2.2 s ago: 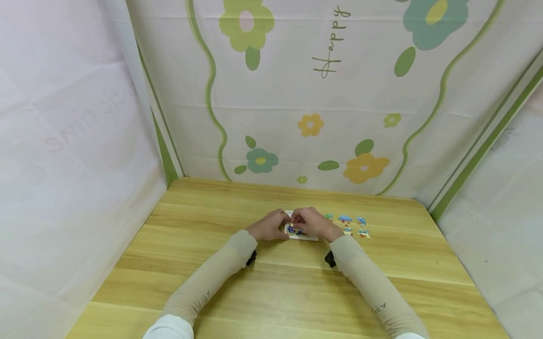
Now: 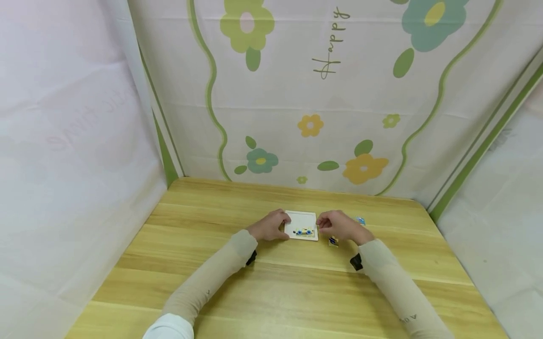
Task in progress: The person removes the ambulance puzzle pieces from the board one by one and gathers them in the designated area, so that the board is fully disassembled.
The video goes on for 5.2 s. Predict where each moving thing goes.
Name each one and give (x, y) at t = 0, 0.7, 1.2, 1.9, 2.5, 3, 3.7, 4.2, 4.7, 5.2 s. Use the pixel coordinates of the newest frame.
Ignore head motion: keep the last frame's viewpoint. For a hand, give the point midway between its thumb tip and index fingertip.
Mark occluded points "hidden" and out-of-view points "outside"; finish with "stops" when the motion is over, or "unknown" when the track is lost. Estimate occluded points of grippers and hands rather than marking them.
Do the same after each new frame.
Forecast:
wide blue and yellow jigsaw piece: (301, 233) (301, 232) (300, 232) (300, 232) (317, 231) (345, 233) (349, 241) stops
right hand: (319, 231) (305, 235) (305, 234) (305, 231) (325, 230) (353, 233) (355, 241) (347, 234) (320, 225) (310, 232)

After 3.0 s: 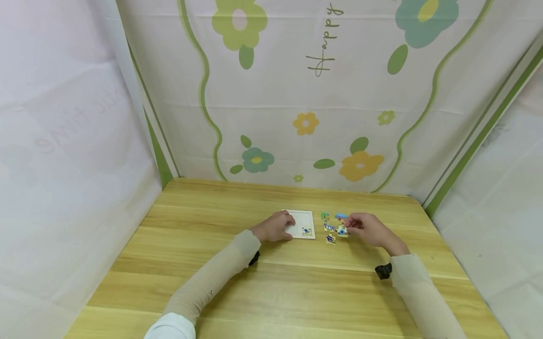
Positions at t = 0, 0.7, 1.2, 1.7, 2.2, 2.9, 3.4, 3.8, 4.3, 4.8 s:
wide blue and yellow jigsaw piece: (342, 231) (346, 239) stops
pale corner jigsaw piece with blue spot: (307, 231) (307, 231) (307, 231) (307, 231) (306, 231) (307, 231) (307, 230) (307, 231) (328, 231) (354, 237)
right hand: (349, 231) (351, 239) (344, 232) (317, 224) (307, 231) (306, 230) (308, 228) (310, 227) (330, 229) (359, 233)

